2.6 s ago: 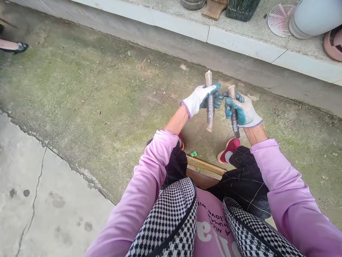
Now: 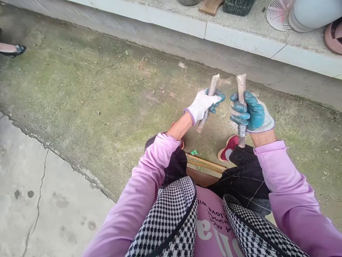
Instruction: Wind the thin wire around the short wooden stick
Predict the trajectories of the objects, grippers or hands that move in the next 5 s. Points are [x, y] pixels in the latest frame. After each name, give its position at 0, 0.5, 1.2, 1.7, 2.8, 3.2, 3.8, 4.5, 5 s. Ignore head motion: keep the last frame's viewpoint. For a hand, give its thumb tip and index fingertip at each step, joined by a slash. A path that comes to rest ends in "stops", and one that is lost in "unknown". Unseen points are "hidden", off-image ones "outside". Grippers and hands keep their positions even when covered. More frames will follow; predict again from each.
wire-wrapped wooden stick with pointed tip: [208, 104] [211, 105] [212, 101] [207, 104] [198, 102] [201, 104] [205, 101] [206, 104] [206, 107]
wire-wrapped wooden stick with blunt tip: [242, 111] [246, 106] [239, 105] [238, 109] [234, 108] [236, 108] [233, 111] stops
left hand: [227, 97]/[221, 94] [232, 101]/[224, 98] [228, 107]/[224, 101] [229, 98]/[222, 95] [203, 75]/[209, 84] [218, 81]/[213, 90] [227, 94]/[216, 94] [224, 101]/[218, 99] [227, 100]/[216, 100]
right hand: [239, 93]/[233, 100] [241, 90]/[238, 98] [228, 93]/[231, 96] [236, 94]/[229, 98] [233, 93]/[226, 95] [233, 93]/[226, 96] [228, 101]/[224, 106] [228, 100]/[226, 104] [223, 103]/[223, 103]

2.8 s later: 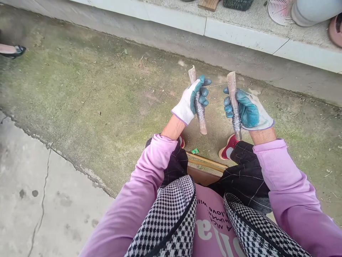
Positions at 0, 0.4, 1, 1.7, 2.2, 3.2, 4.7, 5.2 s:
wire-wrapped wooden stick with pointed tip: [198, 101] [201, 103] [205, 99] [206, 102] [206, 105] [205, 106] [201, 104] [206, 99]
wire-wrapped wooden stick with blunt tip: [235, 106] [236, 106] [233, 109] [233, 108] [231, 109] [230, 109] [229, 106] [229, 114]
left hand: [203, 73]/[209, 82] [218, 78]/[213, 88] [227, 92]/[216, 92] [224, 99]/[218, 98] [227, 98]/[216, 98] [225, 102]/[216, 101] [226, 96]/[213, 99] [218, 106]/[213, 103]
right hand: [234, 91]/[227, 92] [233, 91]/[227, 93] [228, 99]/[224, 104] [228, 98]/[226, 102] [223, 102]/[223, 101] [221, 100]/[225, 104] [217, 114]/[224, 106] [226, 108]/[221, 116]

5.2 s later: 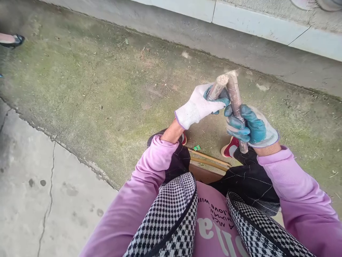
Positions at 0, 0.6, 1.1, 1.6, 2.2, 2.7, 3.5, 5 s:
wire-wrapped wooden stick with pointed tip: [212, 95] [210, 99] [210, 101] [212, 103] [213, 93] [214, 96] [206, 102] [208, 110]
wire-wrapped wooden stick with blunt tip: [238, 112] [245, 104] [237, 111] [237, 108] [235, 105] [236, 103] [252, 99] [322, 81]
left hand: [224, 103]/[220, 99] [234, 96]/[225, 94] [238, 81]/[223, 95] [238, 84]/[223, 101] [234, 91]/[222, 94] [225, 97]/[221, 94] [229, 99]/[224, 96] [217, 79]/[217, 91]
right hand: [236, 106]/[229, 114] [238, 103]/[233, 107] [236, 109]/[228, 117] [232, 106]/[230, 114] [225, 105]/[230, 106] [225, 106]/[233, 109] [251, 94]/[243, 99] [319, 57]/[306, 67]

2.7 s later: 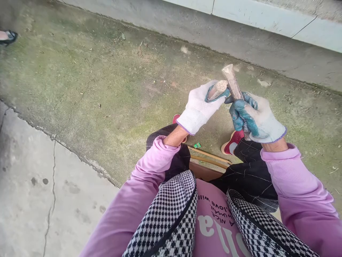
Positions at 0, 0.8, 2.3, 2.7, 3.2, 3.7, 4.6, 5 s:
wire-wrapped wooden stick with pointed tip: [215, 92] [206, 99] [208, 107] [207, 108] [214, 113] [224, 120] stops
wire-wrapped wooden stick with blunt tip: [238, 100] [255, 96] [328, 76] [337, 91] [229, 99] [207, 129] [205, 138] [199, 138]
left hand: [226, 94]/[221, 91] [230, 95]/[225, 92] [218, 75]/[217, 87] [208, 90]/[208, 92] [223, 108]/[219, 107] unknown
right hand: [227, 103]/[234, 106] [253, 90]/[245, 96] [326, 49]/[312, 60] outside [218, 102]/[223, 101] [209, 135]/[207, 131] [222, 143]/[221, 145] [218, 144]/[218, 146]

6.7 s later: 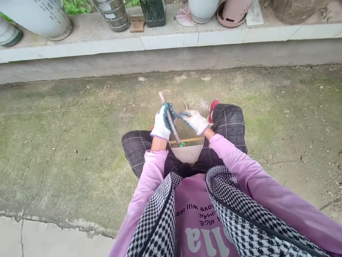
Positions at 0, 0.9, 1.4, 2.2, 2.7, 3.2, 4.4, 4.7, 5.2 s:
wire-wrapped wooden stick with blunt tip: [170, 119] [155, 82] [163, 65] [172, 80] [165, 73] [164, 72] [181, 92] [177, 97] [183, 80]
left hand: [167, 96]/[169, 105] [145, 64]/[152, 70] [157, 59]/[155, 62] [161, 65]/[161, 70] [157, 61]/[158, 65] [161, 61]/[159, 61] [172, 91]/[171, 91] [172, 86]/[170, 86] [177, 88]/[176, 87]
right hand: [178, 116]/[176, 119] [161, 90]/[161, 88] [164, 69]/[168, 79] [176, 76]/[177, 80] [166, 88]/[164, 93] [180, 71]/[177, 73] [196, 95]/[195, 96] [185, 100]/[187, 98] [192, 86]/[191, 86]

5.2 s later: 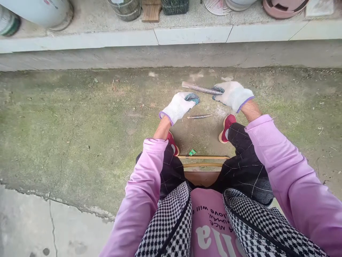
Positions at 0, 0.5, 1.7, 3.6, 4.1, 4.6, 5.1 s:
wire-wrapped wooden stick with blunt tip: [204, 89] [199, 117] [201, 115] hidden hidden hidden [204, 115]
left hand: [198, 102]/[197, 102] [191, 98]/[189, 99] [193, 105]/[193, 104] unknown
right hand: [215, 98]/[214, 97] [212, 121]/[212, 119] [213, 118]/[213, 118] unknown

